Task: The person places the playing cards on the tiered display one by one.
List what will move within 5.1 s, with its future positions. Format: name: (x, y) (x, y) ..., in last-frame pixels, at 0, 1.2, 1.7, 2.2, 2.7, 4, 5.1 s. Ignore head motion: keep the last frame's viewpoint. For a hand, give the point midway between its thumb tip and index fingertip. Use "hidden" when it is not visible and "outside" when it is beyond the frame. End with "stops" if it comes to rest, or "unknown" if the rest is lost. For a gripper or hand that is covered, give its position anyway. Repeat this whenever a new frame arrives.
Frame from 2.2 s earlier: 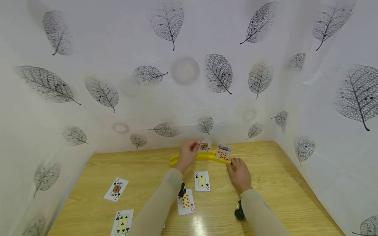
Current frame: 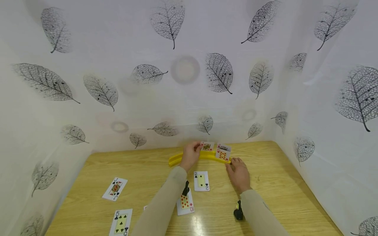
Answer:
two of spades playing card: (201, 181) (201, 181) (201, 181) (201, 181) (201, 181) (201, 181) (203, 172)
left hand: (202, 146) (199, 155) (198, 173) (198, 181) (197, 181) (196, 180) (198, 171)

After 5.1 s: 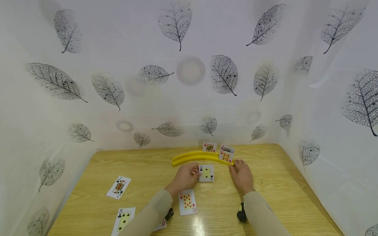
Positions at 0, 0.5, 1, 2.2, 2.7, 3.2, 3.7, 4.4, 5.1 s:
two of spades playing card: (206, 173) (206, 162) (209, 156) stops
left hand: (201, 172) (201, 163) (204, 155) (206, 151) (206, 152) (206, 153) (206, 154) (204, 153) (180, 159)

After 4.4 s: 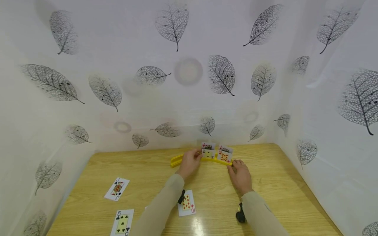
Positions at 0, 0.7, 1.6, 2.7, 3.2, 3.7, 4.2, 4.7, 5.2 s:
left hand: (202, 154) (179, 160) (135, 174) (117, 187) stops

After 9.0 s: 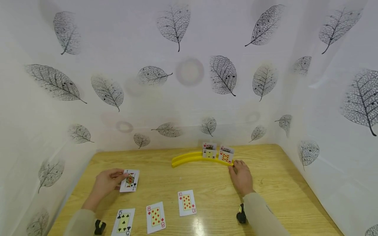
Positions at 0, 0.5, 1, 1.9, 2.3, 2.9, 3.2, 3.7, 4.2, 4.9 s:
jack of clubs playing card: (129, 180) (140, 170) (150, 161) (169, 154) (173, 152) (181, 147) (186, 145) (191, 146) stops
left hand: (126, 174) (135, 166) (144, 160) (164, 153) (168, 150) (176, 145) (181, 143) (187, 144) stops

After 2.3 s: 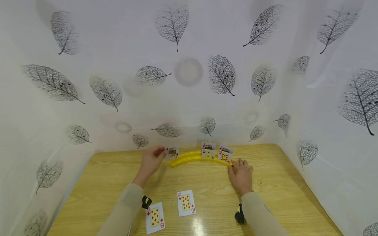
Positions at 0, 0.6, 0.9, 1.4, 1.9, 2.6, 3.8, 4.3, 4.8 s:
jack of clubs playing card: (172, 152) (180, 147) (185, 145) (190, 146) stops
left hand: (167, 150) (175, 145) (180, 143) (186, 145) (185, 145) (186, 146) (182, 147) (177, 155) (175, 178)

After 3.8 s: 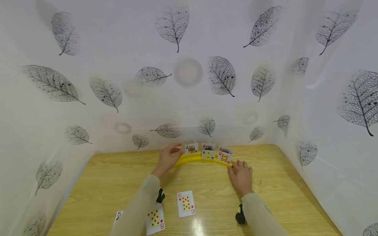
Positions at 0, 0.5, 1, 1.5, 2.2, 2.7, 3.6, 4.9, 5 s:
ten of diamonds playing card: (186, 204) (186, 204) (186, 204) (186, 204) (186, 204) (186, 204) (186, 202) (187, 186) (186, 182)
left hand: (182, 148) (177, 156) (175, 178) (179, 195) (181, 204) (181, 204) (181, 200) (181, 184) (181, 180)

